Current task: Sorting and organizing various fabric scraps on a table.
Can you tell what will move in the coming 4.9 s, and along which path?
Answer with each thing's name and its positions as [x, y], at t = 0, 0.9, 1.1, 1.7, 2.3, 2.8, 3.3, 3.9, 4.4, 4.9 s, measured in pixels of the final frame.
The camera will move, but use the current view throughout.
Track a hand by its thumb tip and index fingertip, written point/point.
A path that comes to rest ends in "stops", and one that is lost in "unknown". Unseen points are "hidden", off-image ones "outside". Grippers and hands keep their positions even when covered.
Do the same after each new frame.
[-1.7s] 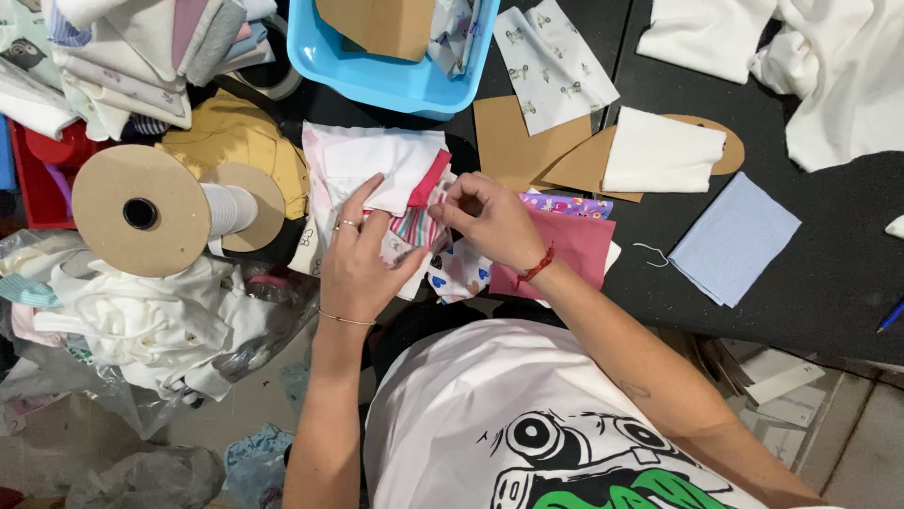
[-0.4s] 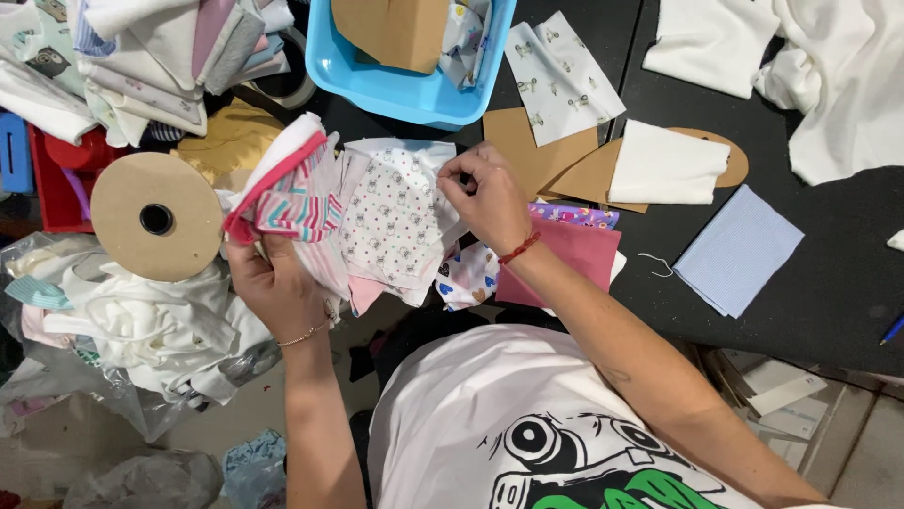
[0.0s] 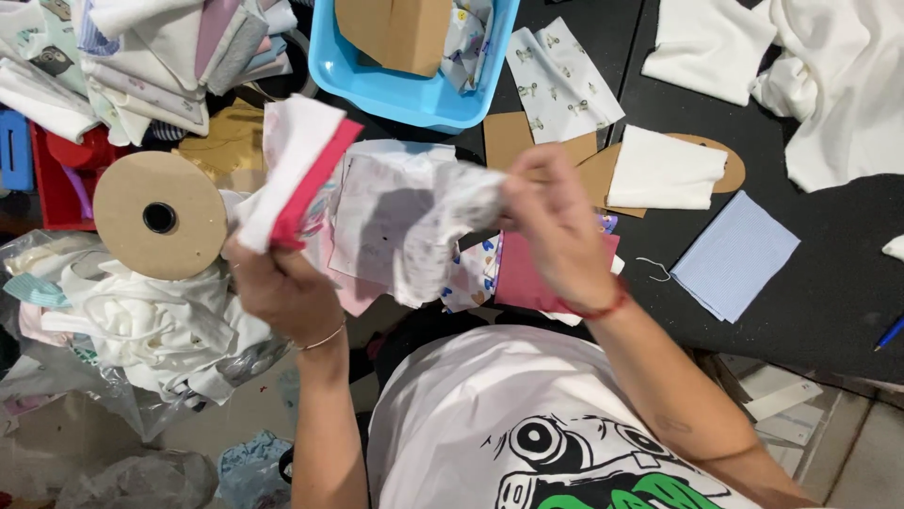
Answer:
stack of mixed fabric scraps: [294, 181] [402, 213] stops
white fabric with gray dotted print: [445, 223] [597, 260] [607, 247] [592, 325] [560, 274] [585, 339] [562, 283] [558, 277] [558, 283] [554, 287]
left hand: [280, 238]/[269, 228] [595, 246]/[586, 213] [572, 238]/[556, 193] [553, 329]/[556, 311] [529, 242]/[524, 231] [549, 345]/[546, 334] [525, 259]/[521, 246] [520, 296]/[507, 284] [513, 306]/[503, 296] [519, 269]/[502, 252]
right hand: [513, 185]/[511, 176] [641, 263]/[649, 258] [655, 258]/[689, 242] [645, 357]/[645, 339] [605, 254]/[613, 233] [642, 339]/[632, 338] [606, 256]/[604, 252] [601, 301]/[619, 277] [603, 313]/[620, 293] [603, 278]/[609, 266]

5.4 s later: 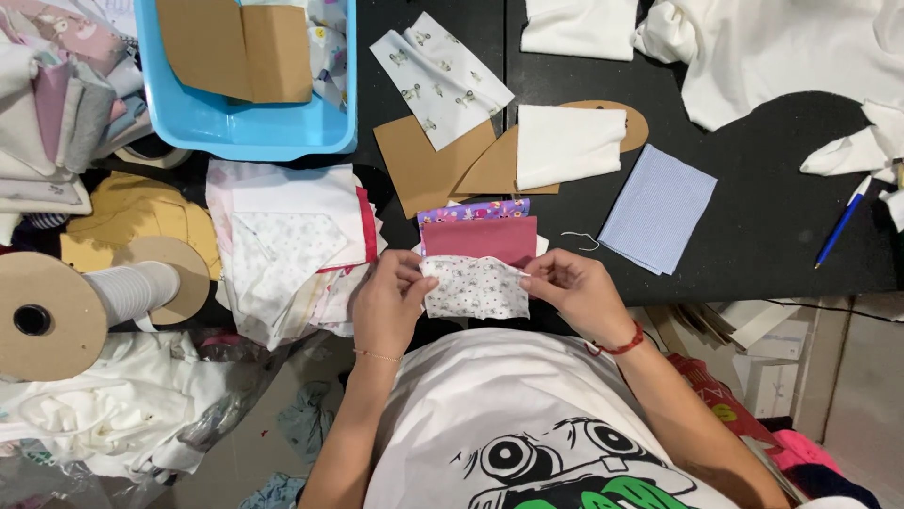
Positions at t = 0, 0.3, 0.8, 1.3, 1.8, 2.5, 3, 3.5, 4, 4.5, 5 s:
white fabric with gray dotted print: [475, 287] [480, 289] [493, 295] [503, 291] [494, 277] [484, 277] [484, 275] [483, 275] [481, 277] [483, 275] [484, 270]
left hand: [434, 281]/[417, 266] [437, 292]/[424, 270] [441, 308]/[424, 292] [445, 301]/[425, 305] [438, 277]/[447, 261] [432, 285]/[439, 251] [487, 288]/[475, 235] [434, 277]/[433, 244] [448, 260]/[426, 239] [445, 251]/[435, 233] [447, 259]/[439, 246]
right hand: [519, 285]/[521, 268] [535, 285]/[541, 270] [553, 297]/[550, 269] [560, 295]/[563, 285] [529, 245]/[528, 236] [526, 247]/[532, 232] [512, 251]/[506, 233] [527, 234]/[530, 215] [510, 245]/[526, 203] [511, 259]/[525, 233] [521, 261]/[527, 248]

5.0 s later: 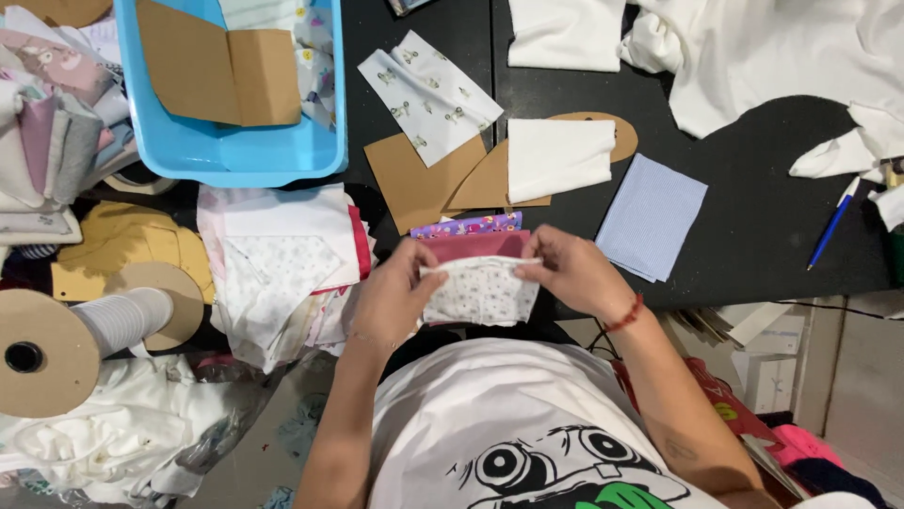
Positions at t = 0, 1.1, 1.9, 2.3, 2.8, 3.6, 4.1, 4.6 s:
stack of mixed fabric scraps: [281, 271] [281, 271] [281, 271] [245, 281] [255, 266] [221, 283] [204, 280] [232, 280]
white fabric with gray dotted print: [479, 290] [485, 303] [432, 288] stops
dark rose fabric piece: [476, 247] [481, 279] [453, 234] stops
plain light pink fabric piece: hidden hidden hidden hidden hidden [305, 284] [368, 258] [598, 278]
left hand: [442, 278]/[434, 265] [452, 319]/[446, 299] [331, 294]/[287, 257] [229, 298]/[208, 269] [258, 306]/[234, 263] [264, 321]/[222, 279] [223, 307]/[177, 289] [238, 297]/[189, 275]
right hand: [516, 278]/[522, 264] [513, 292]/[512, 279] [458, 267]/[447, 247] [360, 289]/[356, 270] [338, 294]/[311, 264] [266, 299]/[239, 266] [359, 260]/[342, 233] [621, 278]/[598, 280]

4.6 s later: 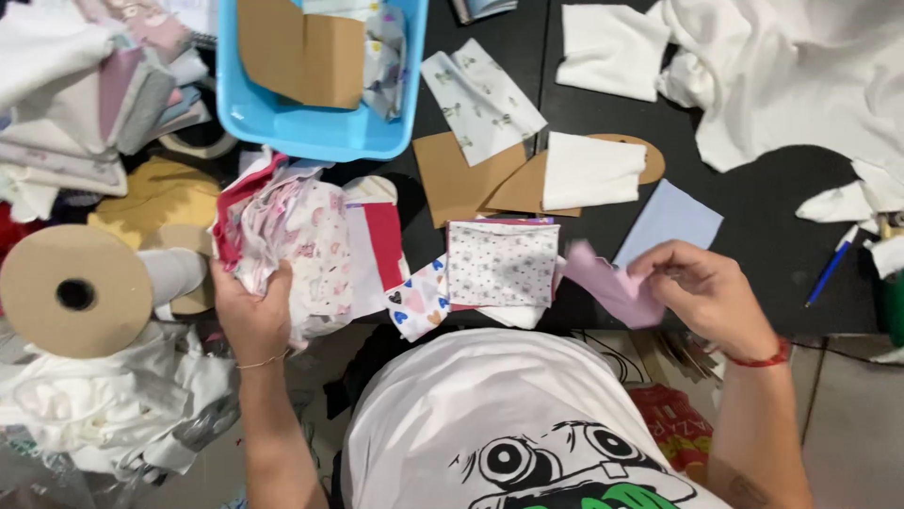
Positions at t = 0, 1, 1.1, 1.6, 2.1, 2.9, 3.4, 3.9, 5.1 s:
stack of mixed fabric scraps: [280, 243] [299, 237] [297, 237] [295, 239] [295, 239] [286, 240] [280, 237] [281, 245] [290, 248]
white fabric with gray dotted print: [501, 264] [512, 264] [510, 268] [498, 289] [496, 305] [495, 267] stops
dark rose fabric piece: [501, 222] [506, 227] [503, 232] [496, 273] [491, 283] [496, 225] [509, 225] stops
plain light pink fabric piece: [616, 286] [632, 250] stops
white fabric with pink print: [316, 262] [316, 262] [316, 262] [316, 262] [316, 262] [316, 262] [313, 258] [300, 262] [618, 300]
left hand: [281, 261]/[236, 235] [294, 267]/[244, 238] [296, 267]/[248, 234] [298, 261]/[252, 235] [297, 268]/[249, 236] [288, 263]/[249, 235] [269, 263]/[239, 233] [256, 284]/[238, 263] [258, 262]/[231, 242]
right hand: [655, 277]/[633, 277] [549, 245]/[548, 238] [551, 251]/[546, 247] [542, 299]/[534, 301] [534, 314]/[528, 317] [534, 244]/[525, 238] [334, 280]/[330, 255] [320, 294]/[321, 283] [656, 292]/[654, 268]

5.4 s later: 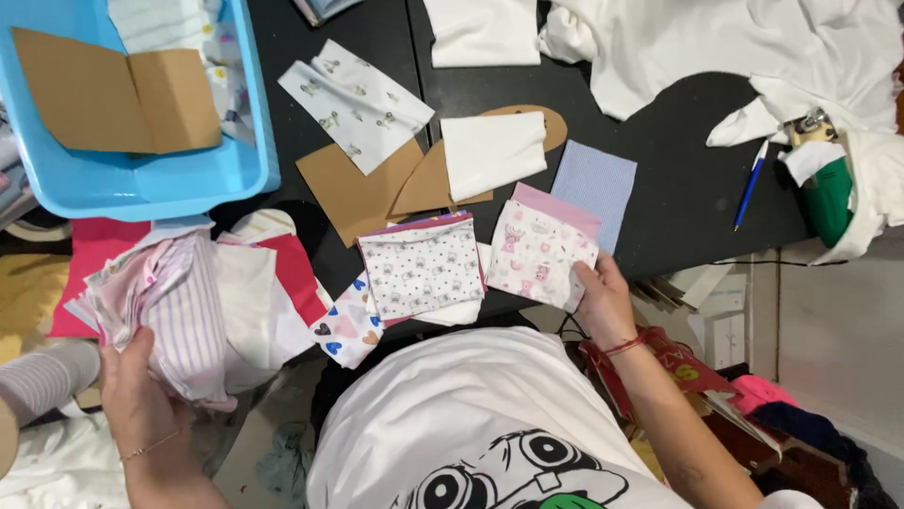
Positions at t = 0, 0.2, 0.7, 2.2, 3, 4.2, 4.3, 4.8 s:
stack of mixed fabric scraps: [172, 311] [176, 313] [195, 315] [177, 314] [201, 309] [212, 306] [220, 306] [209, 307]
pink fabric with magenta figures: hidden hidden hidden [159, 326] hidden hidden hidden [239, 244]
left hand: [145, 332]/[137, 319] [150, 334]/[138, 318] [133, 341]/[132, 325] [122, 329]/[127, 323] [208, 334]/[170, 299] [202, 315]/[179, 304] [194, 314]/[179, 309] [129, 329]/[121, 313]
right hand: [581, 264]/[580, 248] [575, 262]/[573, 248] [489, 251]/[479, 239] [275, 274]/[270, 229] [208, 299]/[223, 297] [227, 303]/[229, 296] [233, 307]/[239, 301] [287, 285]/[298, 286]

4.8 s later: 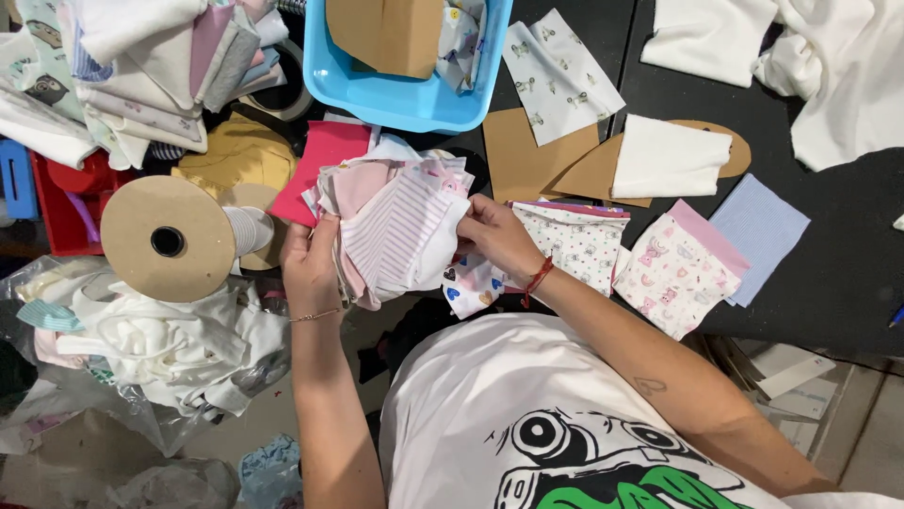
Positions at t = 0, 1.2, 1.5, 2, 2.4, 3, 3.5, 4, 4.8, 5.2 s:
stack of mixed fabric scraps: [384, 219] [363, 225] [367, 226] [408, 224] [417, 215] [407, 220] [402, 217] [402, 214] [333, 206] [316, 188]
pink fabric with magenta figures: [441, 175] [441, 175] [441, 175] hidden hidden hidden hidden hidden [417, 219] [513, 225]
left hand: [324, 214]/[320, 199] [304, 220]/[281, 196] [306, 219]/[290, 196] [375, 229]/[366, 209] [434, 279]/[388, 229] [431, 261]/[414, 231] [397, 238]/[391, 210] [441, 255]/[404, 205] [362, 232]/[333, 208] [361, 237]/[342, 210]
right hand: [450, 223]/[457, 227] [460, 236]/[463, 228] [459, 236]/[462, 231] [457, 238]/[461, 228] [435, 235]/[421, 223] [442, 251]/[441, 230] [458, 228]/[466, 187] [437, 211]/[438, 209] [452, 207]/[455, 201] [568, 219]/[552, 192]

